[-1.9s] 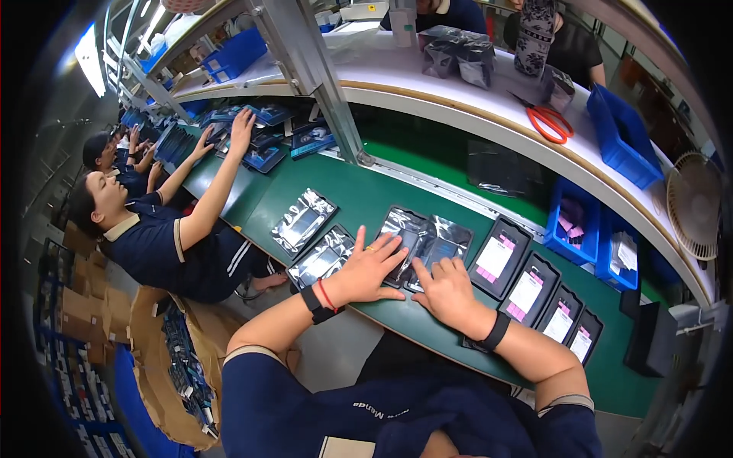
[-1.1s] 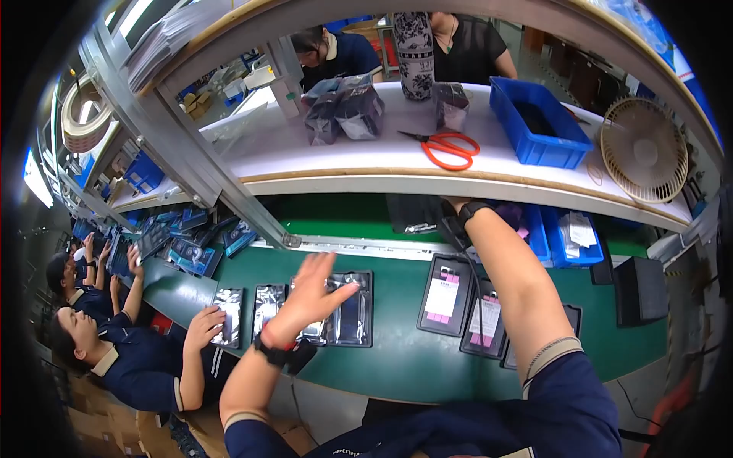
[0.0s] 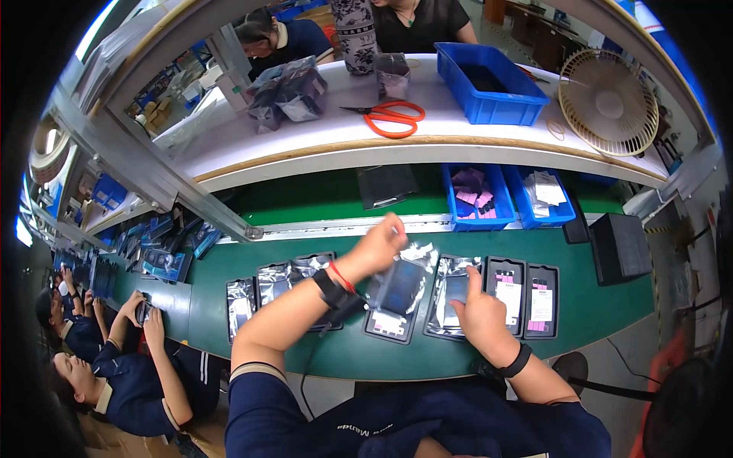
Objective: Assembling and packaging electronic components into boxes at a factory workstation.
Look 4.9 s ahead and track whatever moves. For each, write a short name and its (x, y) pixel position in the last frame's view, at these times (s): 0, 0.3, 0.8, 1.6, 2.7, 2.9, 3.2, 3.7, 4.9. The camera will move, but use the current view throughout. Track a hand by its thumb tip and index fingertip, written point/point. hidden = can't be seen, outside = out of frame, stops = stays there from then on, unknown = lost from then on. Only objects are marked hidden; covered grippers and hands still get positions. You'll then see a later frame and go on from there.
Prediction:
black tray with silver pouch: (275, 289) (275, 289) (275, 289) (275, 289) (231, 297) (205, 303) (197, 303) stops
black tray with silver pouch: (315, 275) (315, 275) (315, 275) (315, 275) (261, 290) (226, 296) (220, 293) stops
black plastic tray: (393, 316) (393, 316) (393, 316) (393, 316) (295, 302) (256, 304) (249, 302) stops
black plastic tray: (454, 298) (454, 298) (454, 298) (466, 293) (338, 296) (293, 298) stops
black plastic tray: (506, 295) (506, 295) (506, 295) (506, 295) (387, 302) (340, 299) stops
black plastic tray: (541, 301) (541, 301) (541, 301) (541, 301) (436, 302) (390, 299) stops
silver anti-static pouch: (402, 285) (403, 297) (388, 296) (393, 296) (294, 301) (256, 303) (249, 302) stops
silver anti-static pouch: (454, 294) (451, 303) (451, 303) (462, 287) (337, 295) (293, 298) stops
silver anti-static pouch: (387, 185) (387, 185) (378, 190) (511, 295) (385, 297) (340, 295) stops
silver anti-static pouch: hidden hidden hidden (541, 290) (437, 303) (390, 300) stops
left hand: (402, 236)/(399, 234) (413, 300)/(414, 277) (405, 315)/(405, 283) (462, 340)/(474, 306) (391, 353)/(395, 310) (355, 351)/(351, 308) unknown
right hand: (455, 307)/(473, 272) (431, 255)/(451, 240) (374, 169)/(378, 141) (520, 282)/(534, 274) (438, 294)/(458, 271) (409, 271)/(426, 256) (462, 182)/(464, 183) (471, 177)/(472, 172) (498, 207)/(505, 199)

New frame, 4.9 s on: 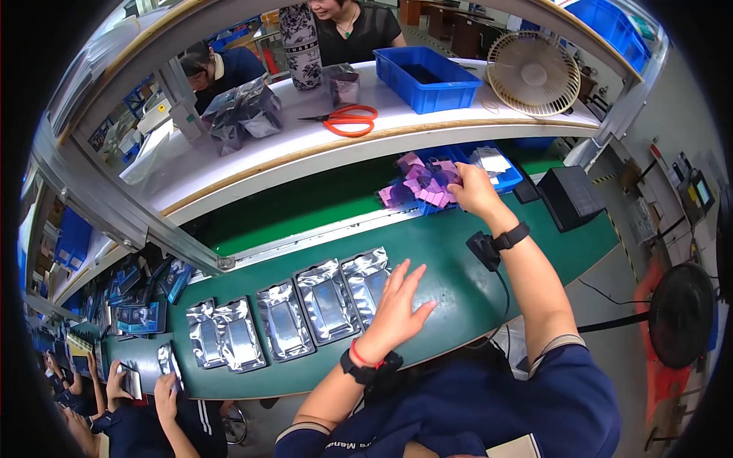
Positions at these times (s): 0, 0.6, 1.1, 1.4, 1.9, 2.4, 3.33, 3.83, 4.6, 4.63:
bunch of pink and purple adhesive strips: (424, 183) (406, 186) (458, 231) (478, 263) (481, 279) (479, 282) (475, 277) (483, 278) (498, 283) (498, 285)
left hand: (431, 305)/(422, 272) (387, 215)/(362, 179) (425, 242)/(426, 234) (449, 272)/(447, 261) (445, 280)/(442, 267) (446, 274)/(444, 259) (449, 267)/(422, 240) (461, 279)/(449, 251) (467, 285)/(467, 278) (469, 285)/(470, 279)
right hand: (456, 187)/(460, 179) (437, 196)/(439, 184) (480, 245)/(483, 242) (493, 269)/(495, 258) (490, 276)/(485, 263) (481, 286)/(475, 265) (475, 258)/(465, 249) (476, 268)/(470, 258) (478, 258)/(467, 255) (478, 259)/(464, 258)

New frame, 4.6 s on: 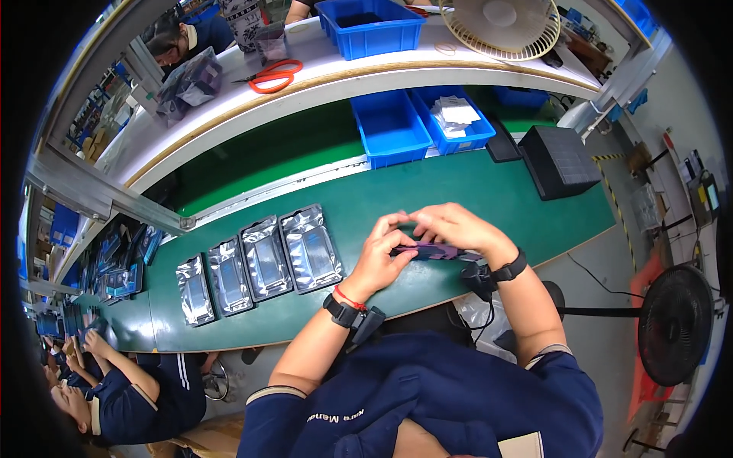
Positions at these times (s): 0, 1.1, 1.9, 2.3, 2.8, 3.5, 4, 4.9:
bunch of pink and purple adhesive strips: (428, 250) (432, 251) (432, 251) (428, 249) (421, 246) (420, 250) (388, 248) (397, 242)
left hand: (414, 247)/(413, 240) (422, 261)/(423, 223) (411, 256)/(415, 227) (403, 246)/(408, 237) (405, 254)/(405, 242) (381, 252)/(377, 229) (376, 258)/(369, 227) (384, 253)/(375, 232)
right hand: (421, 218)/(411, 216) (441, 266)/(444, 234) (488, 217)/(495, 215) (449, 240)/(451, 237) (480, 208)/(481, 205) (469, 245)/(474, 239) (472, 250)/(478, 244) (569, 306)/(573, 303)

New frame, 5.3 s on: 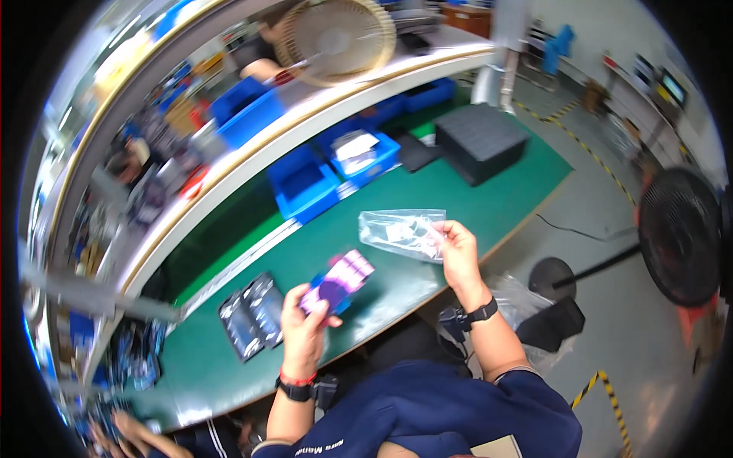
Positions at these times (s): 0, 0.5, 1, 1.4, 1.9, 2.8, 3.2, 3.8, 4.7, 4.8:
bunch of pink and purple adhesive strips: (338, 283) (360, 302) (435, 235) (408, 242) (367, 222) (438, 110) (443, 38) hidden hidden hidden
small clear plastic bag: (402, 234) (360, 237) (366, 234) (378, 242) (370, 228) (450, 109) (446, 40) hidden hidden hidden
left hand: (325, 304)/(310, 286) (359, 309)/(358, 299) (355, 266)/(334, 215) (367, 266)/(348, 211) (392, 260)/(362, 205) (370, 309)/(358, 277) (366, 361)/(356, 318) (349, 356)/(342, 310) stops
right hand: (432, 235)/(431, 228) (382, 305)/(372, 284) (452, 239)/(450, 234) (422, 242)/(419, 241) (375, 225)/(376, 207) (476, 75)/(472, 89) (470, 36)/(473, 48) (556, 189)/(556, 188) (489, 352)/(491, 347) (491, 347)/(493, 343)

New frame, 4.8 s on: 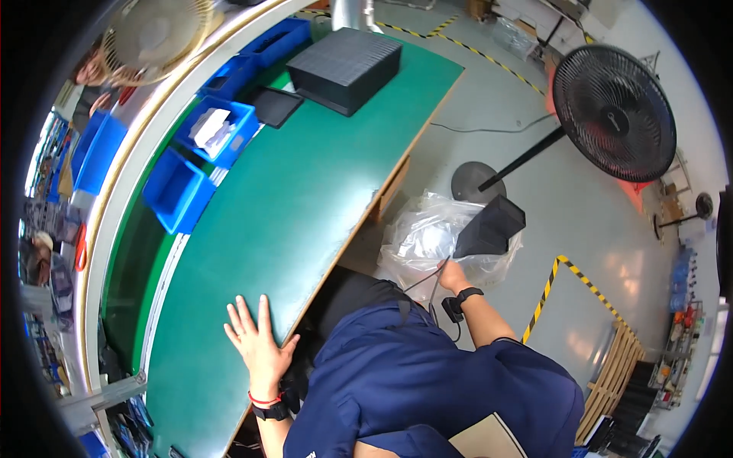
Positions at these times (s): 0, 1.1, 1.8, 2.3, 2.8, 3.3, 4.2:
tall stack of black trays: (481, 240) (481, 240) (483, 239) (471, 252) (452, 258) (510, 184) (325, 46)
left hand: (292, 342)/(261, 297) (295, 339)/(299, 313) (471, 240)/(467, 237) (456, 251)/(452, 235) (420, 260)/(414, 246) (445, 209)/(423, 193) (316, 123)/(311, 140)
right hand: (439, 273)/(439, 268) (368, 239)/(374, 203) (503, 254)/(509, 255) (504, 257)/(498, 259) (481, 262)/(473, 269) (556, 223)/(549, 198) (455, 83)/(460, 74)

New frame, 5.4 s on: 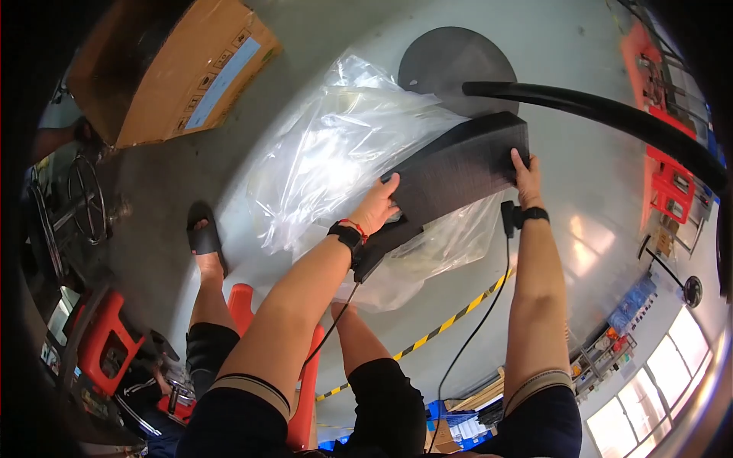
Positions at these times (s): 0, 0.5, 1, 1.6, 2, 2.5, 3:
tall stack of black trays: (455, 169) (455, 269) hidden hidden hidden hidden hidden
small stack of black trays: hidden hidden hidden hidden (297, 113) (297, 113) (302, 128)
large clear plastic bag: (349, 166) (349, 166) (349, 166) (349, 166) (349, 166) (308, 147) (294, 143)
left hand: (394, 175)/(397, 177) (330, 259)/(356, 254) outside unknown
right hand: (514, 151)/(520, 155) (490, 379)/(528, 366) unknown

